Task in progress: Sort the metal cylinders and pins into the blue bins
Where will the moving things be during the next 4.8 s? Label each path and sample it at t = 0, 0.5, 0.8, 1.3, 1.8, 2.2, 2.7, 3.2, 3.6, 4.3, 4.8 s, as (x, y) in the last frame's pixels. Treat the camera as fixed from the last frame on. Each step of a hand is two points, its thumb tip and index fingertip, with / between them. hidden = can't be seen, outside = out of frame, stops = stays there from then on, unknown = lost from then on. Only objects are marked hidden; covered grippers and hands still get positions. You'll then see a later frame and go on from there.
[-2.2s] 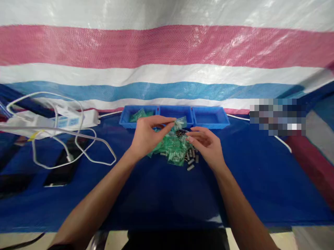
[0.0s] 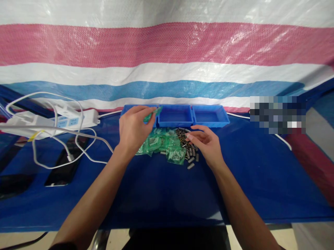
small green plastic bag of parts: (152, 115) (143, 115) (143, 115) hidden hidden hidden hidden hidden hidden hidden hidden
small green plastic bag of parts: (167, 135) (166, 135) (167, 135) (172, 125) (174, 133) (171, 126) (137, 115) (137, 115) hidden hidden hidden
small green plastic bag of parts: hidden hidden hidden hidden hidden hidden (170, 136) (171, 136) (177, 126) (181, 130) (145, 117)
left hand: (156, 112)/(158, 109) (161, 136)/(168, 129) (160, 132)/(167, 127) (167, 125)/(172, 118) (171, 135)/(171, 129) (169, 126)/(166, 124) (161, 125)/(165, 122) (166, 135)/(172, 131) (172, 125)/(175, 120) (182, 134)/(180, 130) (147, 118)/(149, 115)
right hand: (188, 136)/(191, 129) (185, 139)/(186, 134) (186, 138)/(186, 133) (174, 137)/(176, 128) (179, 135)/(182, 139) (181, 133)/(178, 130) (186, 129)/(182, 129) (190, 127)/(186, 128) (185, 130)/(186, 124) (182, 134)/(185, 137) (188, 129)/(184, 133)

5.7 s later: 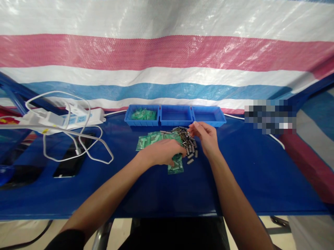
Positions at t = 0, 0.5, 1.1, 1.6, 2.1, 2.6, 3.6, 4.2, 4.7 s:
small green plastic bag of parts: (176, 165) (179, 163) (178, 132) (175, 118) (145, 113) (145, 113) hidden hidden hidden
small green plastic bag of parts: (174, 146) (174, 146) (174, 146) (174, 146) (174, 146) (176, 144) (181, 131) (152, 114) (147, 113)
left hand: (172, 164)/(184, 158) (178, 161)/(179, 160) (180, 130)/(177, 126) (170, 119)/(171, 118) (167, 127)/(172, 126) (176, 149)/(181, 140) (183, 134)/(181, 130) (148, 116)/(155, 112) (166, 150)/(175, 133)
right hand: (194, 122)/(190, 127) (193, 123)/(189, 128) (183, 134)/(183, 131) (187, 127)/(186, 127) (189, 125)/(186, 127) (192, 124)/(189, 126) (186, 130)/(187, 129) (188, 126)/(186, 127) (187, 126)/(185, 128)

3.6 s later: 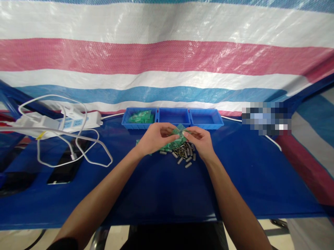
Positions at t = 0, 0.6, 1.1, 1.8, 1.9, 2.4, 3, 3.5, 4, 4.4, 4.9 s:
small green plastic bag of parts: (178, 135) (149, 118) (144, 116) (144, 116) hidden hidden hidden hidden hidden hidden hidden
small green plastic bag of parts: hidden (161, 142) (161, 142) (162, 141) (162, 140) (171, 136) (180, 132) (176, 132) (144, 116) stops
left hand: (181, 138)/(179, 134) (146, 119)/(153, 115) (164, 154)/(172, 137) (159, 141)/(173, 134) (157, 137)/(172, 132) (175, 129)/(176, 122) (181, 135)/(177, 134) (174, 131)/(175, 127) (157, 126)/(155, 125) (150, 138)/(151, 135) (141, 148)/(148, 140)

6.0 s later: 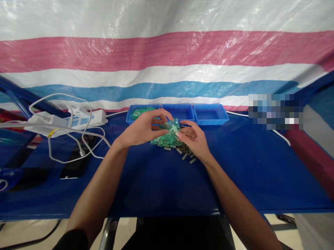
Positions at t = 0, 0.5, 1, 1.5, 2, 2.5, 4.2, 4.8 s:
small green plastic bag of parts: (173, 128) (176, 130) (145, 111) (147, 112) (147, 112) hidden hidden hidden
small green plastic bag of parts: (157, 140) (157, 140) (157, 140) (157, 140) (160, 136) (165, 137) hidden (151, 113)
left hand: (169, 133)/(172, 123) (174, 133)/(174, 130) (147, 108)/(152, 106) (157, 121)/(160, 119) (155, 143)/(166, 131) (158, 138)/(159, 139) unknown
right hand: (177, 135)/(179, 126) (179, 133)/(180, 134) (182, 129)/(180, 131) (183, 128)/(181, 131) (184, 129)/(181, 131) (181, 131)/(180, 130) (182, 129)/(180, 133) (184, 127)/(182, 132)

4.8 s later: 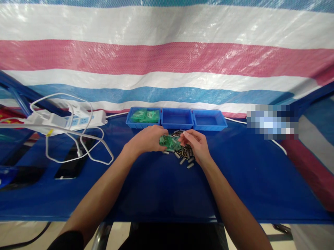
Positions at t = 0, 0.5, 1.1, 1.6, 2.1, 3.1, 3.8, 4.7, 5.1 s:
small green plastic bag of parts: (166, 141) (162, 127) (176, 135) (154, 116) (150, 115) (150, 115) hidden hidden hidden
small green plastic bag of parts: (175, 144) (175, 144) (175, 144) (175, 144) (175, 144) (173, 140) (178, 134) (152, 115) (150, 114)
left hand: (165, 147)/(168, 139) (163, 130)/(168, 127) (176, 138)/(176, 130) (149, 118)/(156, 116) (151, 123)/(157, 123) (170, 144)/(174, 138) (176, 130)/(179, 127) (151, 119)/(157, 117) (158, 123)/(160, 121)
right hand: (183, 132)/(181, 137) (180, 134)/(180, 135) (179, 135)/(181, 136) (183, 132)/(181, 134) (183, 133)/(180, 135) (189, 129)/(187, 132) (182, 135)/(182, 134) (189, 130)/(186, 130) (190, 129)/(187, 131)

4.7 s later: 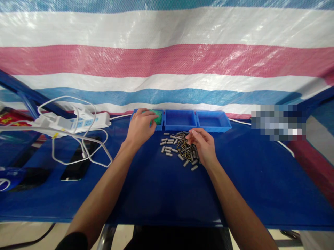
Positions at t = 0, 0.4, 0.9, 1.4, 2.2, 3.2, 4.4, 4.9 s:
small silver metal cylinder: hidden hidden hidden hidden (183, 133) (187, 128) (182, 118) (182, 118)
left hand: (155, 121)/(160, 119) (161, 124)/(163, 123) (163, 124)/(166, 116) (165, 135)/(169, 135) (182, 133)/(181, 131) (167, 138)/(169, 139) (181, 131)/(180, 131) (185, 135)/(181, 131)
right hand: (192, 131)/(190, 132) (194, 131)/(191, 132) (195, 131)/(191, 132) (195, 131)/(192, 132) (189, 134)/(188, 133) (188, 134)/(189, 129) (188, 135)/(187, 130) (185, 137)/(185, 131)

